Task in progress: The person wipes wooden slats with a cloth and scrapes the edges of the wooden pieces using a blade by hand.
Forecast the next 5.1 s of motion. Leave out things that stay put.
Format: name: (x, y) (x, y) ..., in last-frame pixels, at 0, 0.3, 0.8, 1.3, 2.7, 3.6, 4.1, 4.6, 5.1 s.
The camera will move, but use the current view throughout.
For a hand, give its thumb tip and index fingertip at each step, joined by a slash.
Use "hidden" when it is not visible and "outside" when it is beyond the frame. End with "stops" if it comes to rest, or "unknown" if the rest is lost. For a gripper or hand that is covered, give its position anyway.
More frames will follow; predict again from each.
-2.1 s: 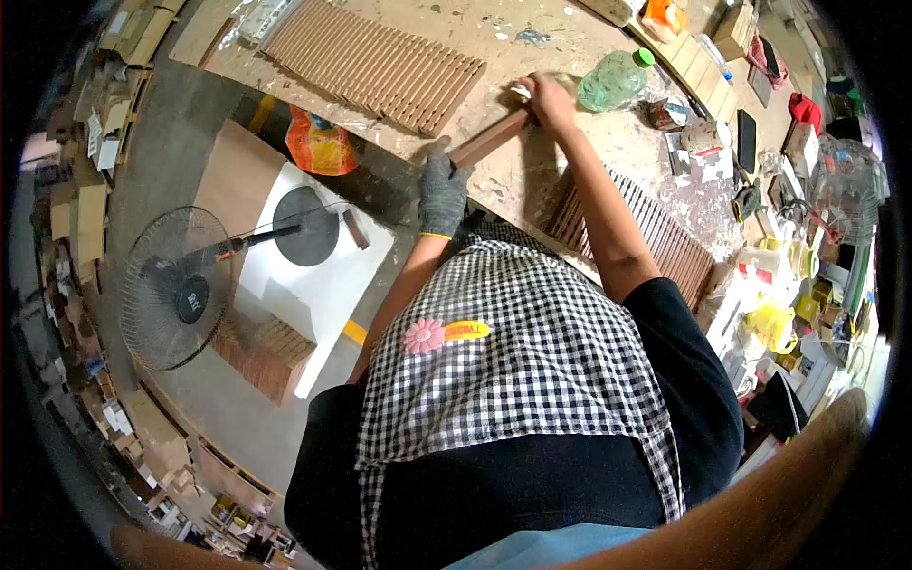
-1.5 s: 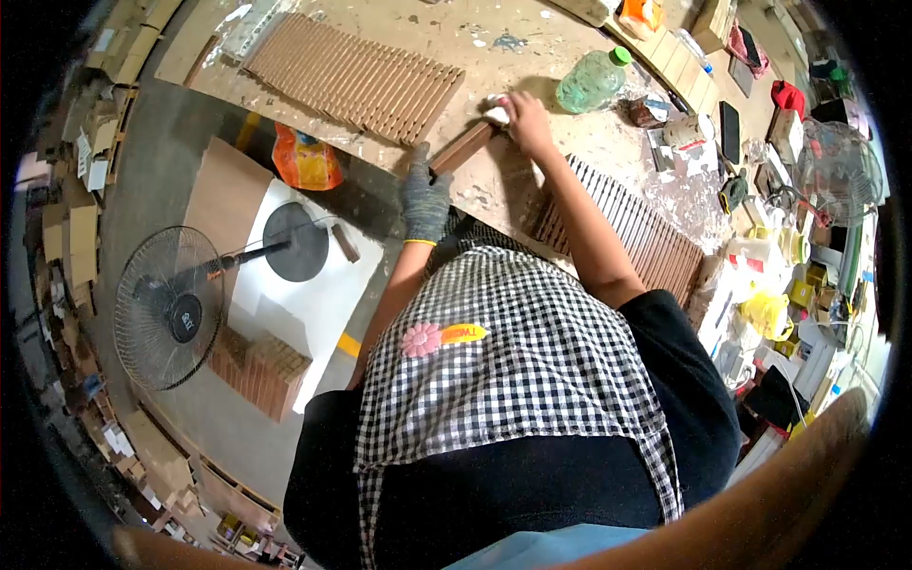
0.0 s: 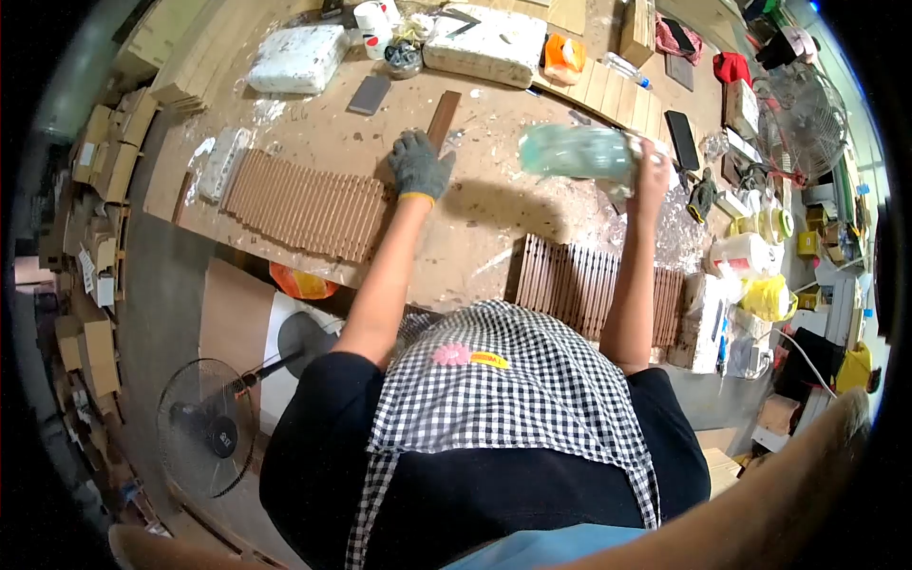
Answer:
brown wooden slat: hidden hidden (515, 270) (516, 267) (446, 255) (455, 237) (444, 259) (446, 251) (453, 246)
stained white cloth: (627, 174) (601, 182) (557, 127) (524, 275) (495, 215) (452, 264) (484, 228) (473, 234) (494, 184)
green plastic bottle: (577, 152) (650, 139) (542, 146) stops
left hand: (452, 152)/(422, 140) (531, 294)/(507, 292) (517, 293)/(499, 283) (514, 299)/(497, 287) (419, 264)/(437, 254) (425, 269)/(429, 258) (430, 269)/(435, 259) (437, 274)/(422, 254) (444, 275)/(413, 255)
right hand: (646, 143)/(641, 137) (628, 160)/(614, 146) (551, 120)/(561, 107) (532, 291)/(532, 273) (472, 231)/(460, 206) (445, 293)/(425, 280) (476, 254)/(453, 231) (486, 252)/(473, 242) (499, 210)/(491, 187)

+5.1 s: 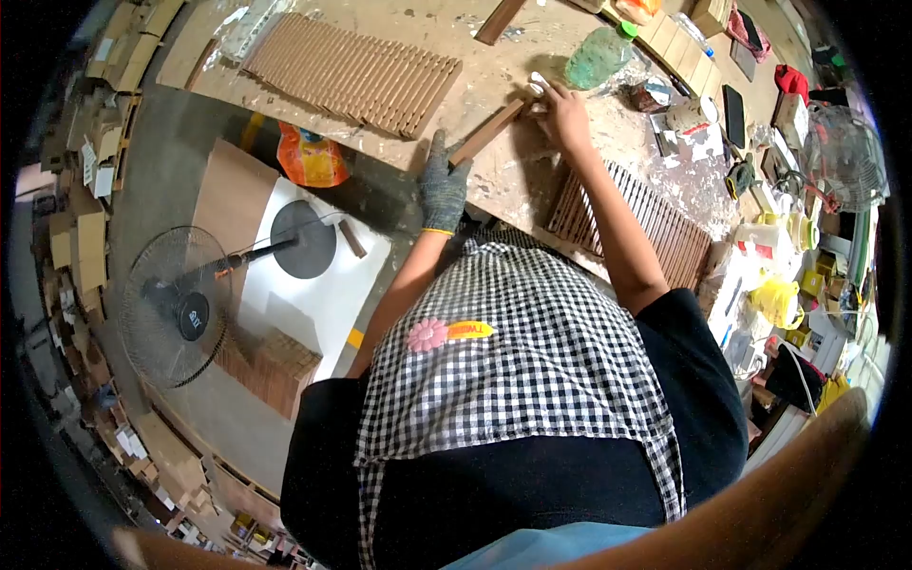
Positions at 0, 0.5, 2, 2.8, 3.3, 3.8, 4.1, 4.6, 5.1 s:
brown wooden slat: (486, 133) (477, 131) (483, 129) (468, 145) (474, 136) stops
stained white cloth: (539, 90) (537, 80) (508, 131) (518, 106) (525, 176) (657, 225) stops
flat scraper with dark grip: (664, 135) (664, 135) (664, 135) (664, 135) (664, 135) (667, 141) (651, 128) (525, 116) (533, 117)
left hand: (469, 161)/(439, 134) (464, 152)/(437, 129) (485, 169)/(482, 160) (465, 169)/(450, 157) (433, 149)/(473, 155) (455, 148)/(448, 141) stops
right hand: (542, 110)/(538, 84) (537, 102)/(541, 82) (531, 104)/(518, 103) (495, 94)/(494, 86) (484, 216)/(469, 204) (665, 145)/(682, 144) (646, 136)/(657, 125) (533, 129)/(528, 105) (546, 123)/(539, 104)

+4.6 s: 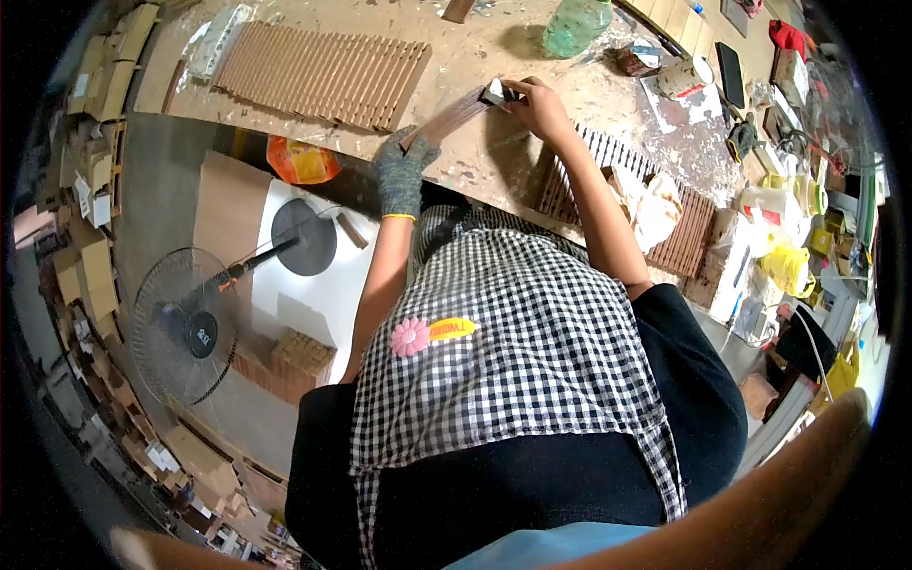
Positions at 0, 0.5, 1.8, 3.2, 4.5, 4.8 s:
brown wooden slat: (447, 118) (450, 119) (531, 174) (458, 3) stops
brown wooden slat: hidden hidden hidden (542, 152) (463, 121) (468, 126)
stained white cloth: (648, 208) (648, 208) (592, 169) (663, 201) (481, 154) (602, 103)
flat scraper with dark grip: (502, 94) (510, 95) (649, 106) stops
left hand: (425, 138)/(419, 131) (426, 137)/(423, 131) (537, 199)/(542, 159) (556, 187)/(536, 159) (444, 149)/(442, 141) (463, 152)/(447, 133)
right hand: (513, 106)/(504, 82) (525, 99)/(516, 79) (572, 139)/(595, 144) (683, 163)/(682, 161) (462, 167)/(435, 144) (581, 101)/(588, 71)

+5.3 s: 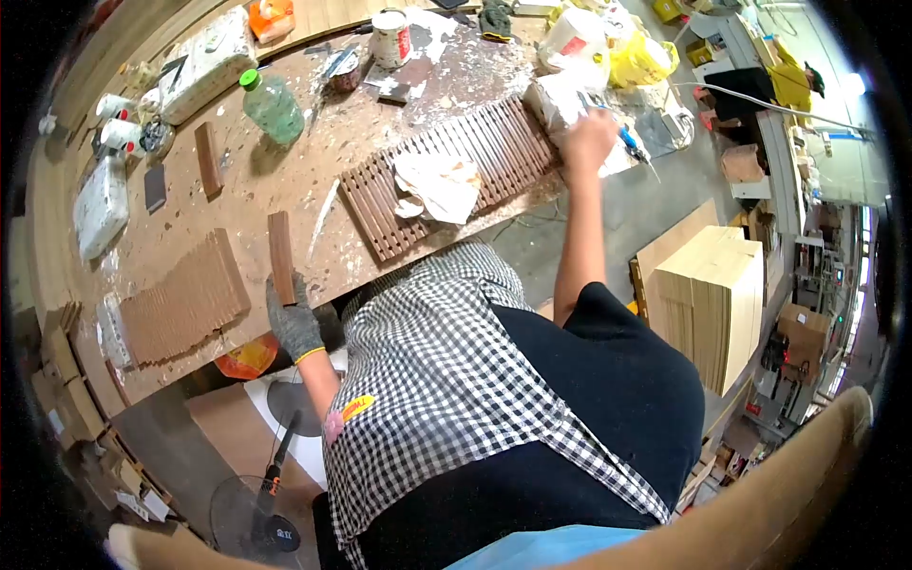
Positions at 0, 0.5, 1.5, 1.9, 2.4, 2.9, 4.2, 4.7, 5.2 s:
brown wooden slat: (281, 258) (269, 266) (276, 261) (275, 263) (276, 261) (261, 234) (257, 262) (259, 259) (271, 261)
narrow metal blade: (586, 105) (363, 166) (286, 264) (278, 243) (281, 301) (280, 235) (269, 213) (270, 301) (284, 217)
left hand: (298, 281)/(278, 276) (256, 301)/(259, 287) (253, 305)/(266, 280) (248, 315)/(263, 280) (254, 310)/(265, 280) (275, 293)/(259, 288) (274, 288)/(261, 285) (262, 302)/(250, 287) (275, 293)/(264, 289)
right hand: (580, 120)/(586, 116) (363, 162)/(357, 154) (306, 252)/(275, 253) (297, 249)/(267, 242) (309, 294)/(269, 298) (296, 238)/(275, 229) (289, 218)/(259, 212) (301, 289)/(265, 293) (297, 222)/(278, 208)

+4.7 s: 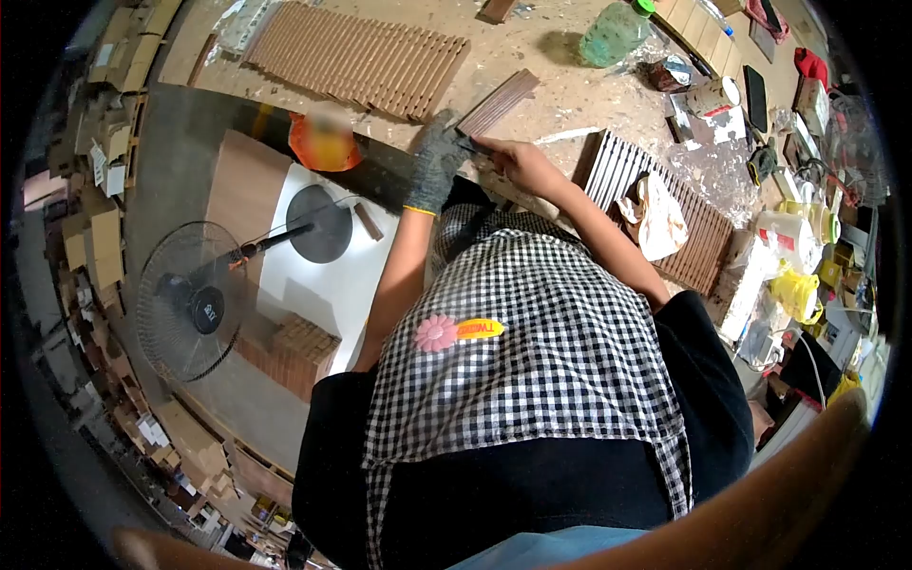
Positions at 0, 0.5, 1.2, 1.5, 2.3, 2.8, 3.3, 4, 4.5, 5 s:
brown wooden slat: (496, 105) (499, 118) (507, 119) (504, 122) (504, 121) (503, 122) (507, 122) (504, 120) stops
narrow metal blade: (470, 142) (554, 107) (474, 149) (501, 127) (541, 113) (541, 113) (496, 134) (481, 137) (474, 140) (498, 123)
left hand: (460, 135)/(457, 113) (475, 141)/(465, 128) (467, 132)/(466, 121) (471, 134)/(469, 120) (468, 133)/(469, 126) (477, 134)/(469, 125) (484, 147)/(465, 127) (480, 142)/(464, 136) (457, 133)/(471, 126) (444, 125)/(471, 120)
right hand: (504, 164)/(476, 133) (560, 122)/(556, 97) (503, 179)/(481, 143) (514, 149)/(504, 117) (550, 136)/(547, 102) (554, 130)/(550, 104) (518, 162)/(501, 123) (498, 166)/(489, 124) (498, 173)/(478, 131) (509, 145)/(499, 112)

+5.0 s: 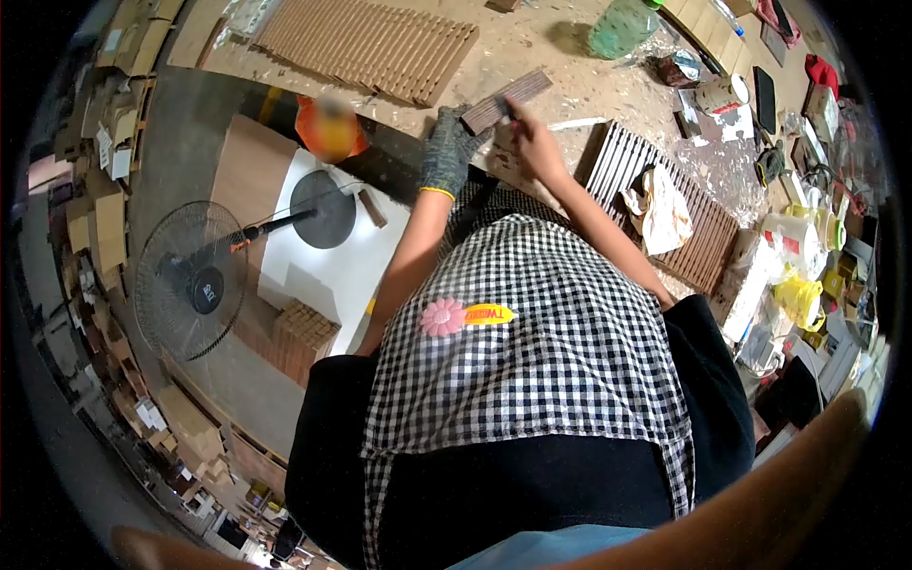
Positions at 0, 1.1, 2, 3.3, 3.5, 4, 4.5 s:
stained white cloth: (661, 209) (661, 209) (607, 145) outside (711, 51) (665, 66) (642, 24)
green plastic bottle: (624, 26) (624, 26) (624, 26) (622, 2) outside (639, 13) (603, 34)
narrow metal blade: (504, 108) (728, 195) hidden hidden hidden hidden hidden
left hand: (450, 108)/(477, 104) (428, 149)/(432, 127) (504, 137)/(487, 118) (507, 140)/(482, 113) (507, 141)/(488, 116) (494, 141)/(496, 126) (492, 145)/(499, 128)
right hand: (515, 131)/(506, 98) (723, 203)/(733, 188) (610, 156)/(617, 135) outside (737, 32)/(730, 27) (691, 44)/(683, 39) (626, 13)/outside

